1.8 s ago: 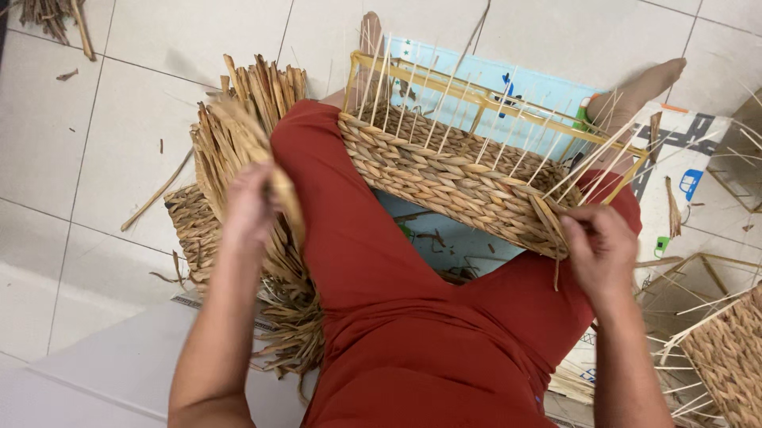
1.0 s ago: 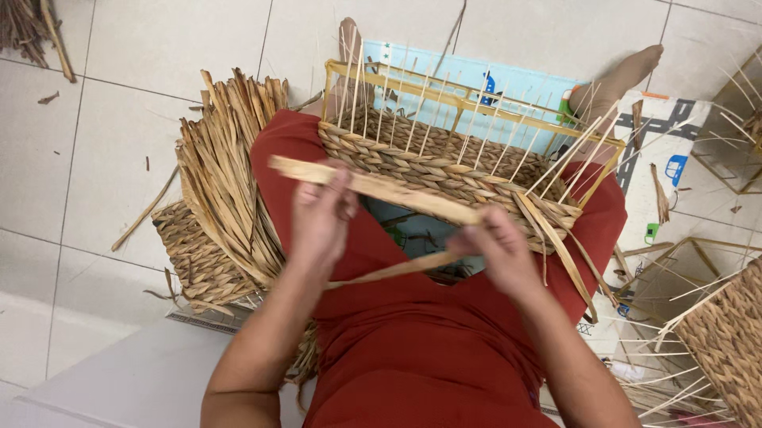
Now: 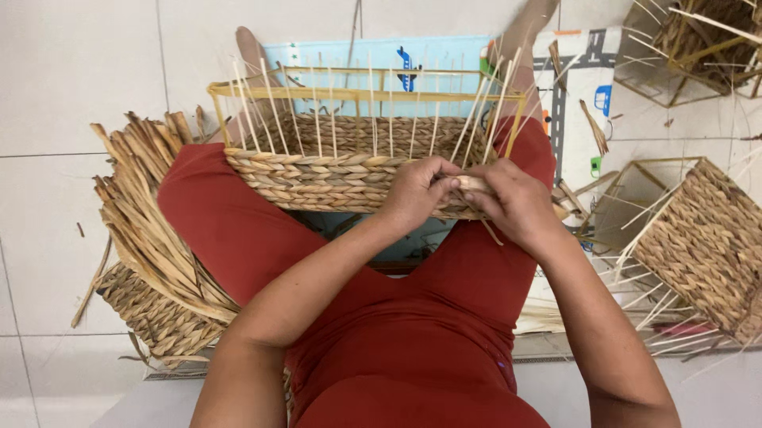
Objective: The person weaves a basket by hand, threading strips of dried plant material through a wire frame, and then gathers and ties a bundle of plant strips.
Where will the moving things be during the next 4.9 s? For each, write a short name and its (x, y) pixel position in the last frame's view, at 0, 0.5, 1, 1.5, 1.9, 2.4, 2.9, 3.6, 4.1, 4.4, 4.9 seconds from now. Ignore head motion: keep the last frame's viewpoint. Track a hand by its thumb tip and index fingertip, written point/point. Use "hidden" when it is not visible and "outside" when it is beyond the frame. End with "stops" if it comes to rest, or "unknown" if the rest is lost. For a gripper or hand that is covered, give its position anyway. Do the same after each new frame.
half-woven basket with gold wire frame: (363, 149) (356, 146) (357, 144) (356, 142) (354, 143) (354, 142) (359, 138) (352, 142) (352, 142) (349, 143) (346, 141)
long dried plant strip: (474, 184) (494, 220) (527, 198) (554, 196) (513, 162) (521, 220) (492, 193) (480, 166) (546, 167) (554, 168) (489, 219)
left hand: (459, 182)/(460, 177) (450, 160)/(446, 137) (438, 162)/(435, 171) (458, 171)/(463, 166) (449, 163)/(442, 173) (459, 157)/(453, 159) (456, 169)/(451, 174) (480, 178)/(476, 170) (467, 169)/(465, 168) (474, 159)/(468, 167) (467, 157)/(458, 165)
right hand: (470, 198)/(470, 176) (475, 174)/(481, 177) (446, 169)/(448, 161) (486, 174)/(483, 164) (467, 157)/(462, 143) (479, 175)/(477, 158) (500, 172)/(506, 152) (497, 171)/(503, 170) (480, 158)/(474, 144) (508, 167)/(484, 177) (492, 177)/(501, 181)

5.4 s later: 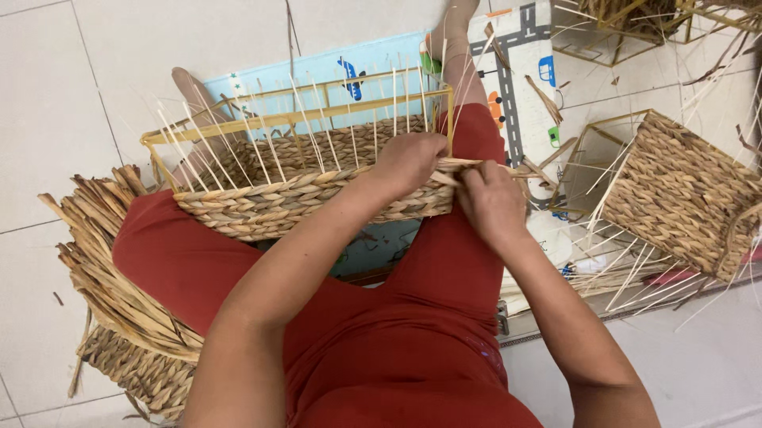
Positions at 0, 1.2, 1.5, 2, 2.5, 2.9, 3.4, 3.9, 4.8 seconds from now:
half-woven basket with gold wire frame: (307, 158) (310, 152) (314, 153) (316, 157) (309, 157) (305, 157) (306, 161) (305, 170) (383, 191)
long dried plant strip: (448, 180) (478, 126) (454, 91) (456, 110) (482, 152) (496, 151) (531, 160) (498, 179) (413, 254)
left hand: (438, 152)/(440, 155) (439, 157)/(439, 157) (441, 152)/(441, 145) (450, 171)/(446, 165) (445, 157)/(446, 154) (447, 150)/(447, 149) (463, 148)/(456, 154) (451, 165)/(447, 170) (297, 246)/(298, 241)
right hand: (459, 187)/(465, 175) (453, 176)/(457, 172) (453, 131)/(459, 126) (471, 138)/(463, 132) (518, 137)/(530, 128) (501, 157)/(491, 167) (477, 158)/(479, 157) (506, 128)/(500, 125) (496, 126)/(491, 127)

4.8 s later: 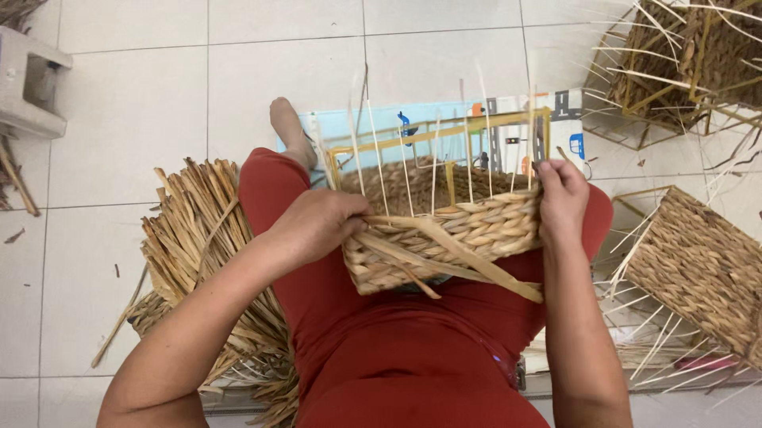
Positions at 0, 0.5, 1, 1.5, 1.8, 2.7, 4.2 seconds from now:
half-woven basket with gold wire frame: (438, 202) (422, 172) (435, 172) (431, 163) (430, 163) (431, 165) (425, 169)
long dried plant strip: (464, 252) (447, 229) (454, 234) (412, 185) (393, 194) (449, 185) (397, 201)
left hand: (365, 229)/(365, 227) (349, 194)/(346, 189) (349, 196)/(341, 189) (360, 194)/(356, 188) (358, 184)/(351, 189) (370, 185)/(369, 182) (382, 191)/(380, 194)
right hand: (541, 165)/(536, 166) (516, 171)/(528, 157) (362, 174)/(366, 180) (404, 191)/(408, 174) (407, 199)/(414, 199) (379, 213)/(382, 209) (424, 224)/(431, 222)

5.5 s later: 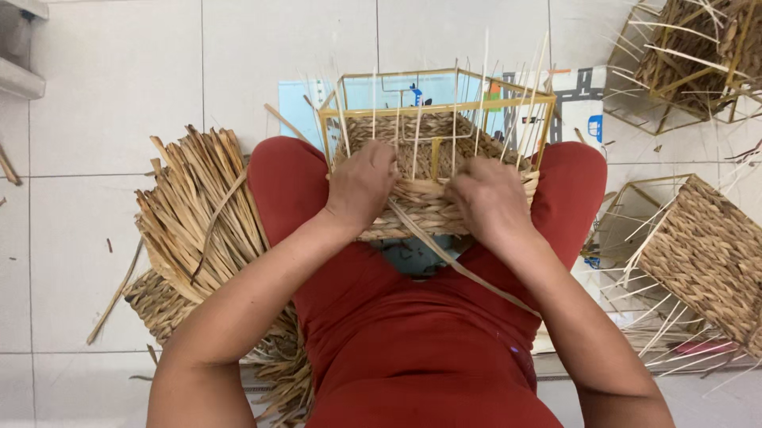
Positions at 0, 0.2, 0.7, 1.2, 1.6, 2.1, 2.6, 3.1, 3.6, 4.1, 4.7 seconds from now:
long dried plant strip: (426, 188) (497, 217) (534, 227) (552, 219) (452, 236) (446, 176) (519, 203) (521, 155) (477, 203) (375, 166) (452, 154)
left hand: (395, 173)/(387, 172) (407, 173)/(401, 173) (410, 181)/(403, 183) (418, 180)/(418, 177) (420, 182)/(413, 190) (429, 187)/(425, 182) (426, 178)/(429, 176) (411, 170)/(416, 182) (430, 183)/(428, 173) (424, 181)/(418, 176) (425, 172)/(422, 174)
right hand: (441, 192)/(449, 193) (424, 237)/(441, 218) (427, 190)/(426, 187) (445, 213)/(423, 207) (461, 208)/(467, 202) (472, 176)/(464, 169) (453, 190)/(446, 176) (443, 158)/(439, 149) (454, 186)/(451, 169) (475, 178)/(484, 181) (490, 159)/(494, 152)

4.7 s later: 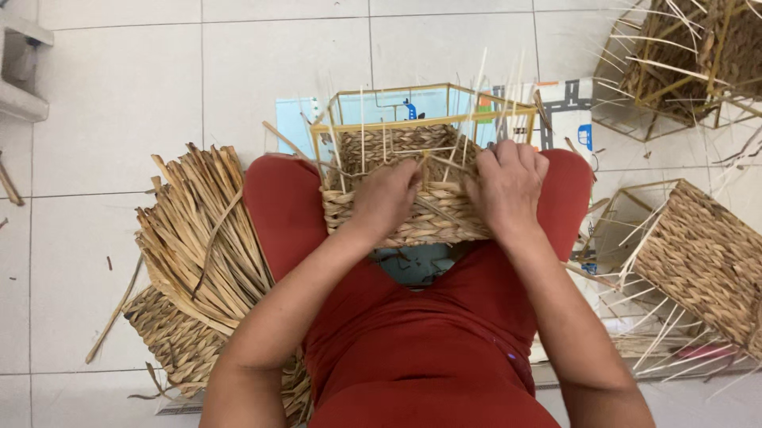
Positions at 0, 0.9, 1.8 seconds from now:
half-woven basket with gold wire frame: (423, 166) (408, 172) (416, 174)
long dried plant strip: (446, 163) (576, 195) (469, 245)
left hand: (420, 182)/(417, 183) (430, 199)/(429, 196) (433, 189)/(436, 189)
right hand: (484, 168)/(486, 161) (496, 172)/(495, 161) (481, 194)/(484, 173)

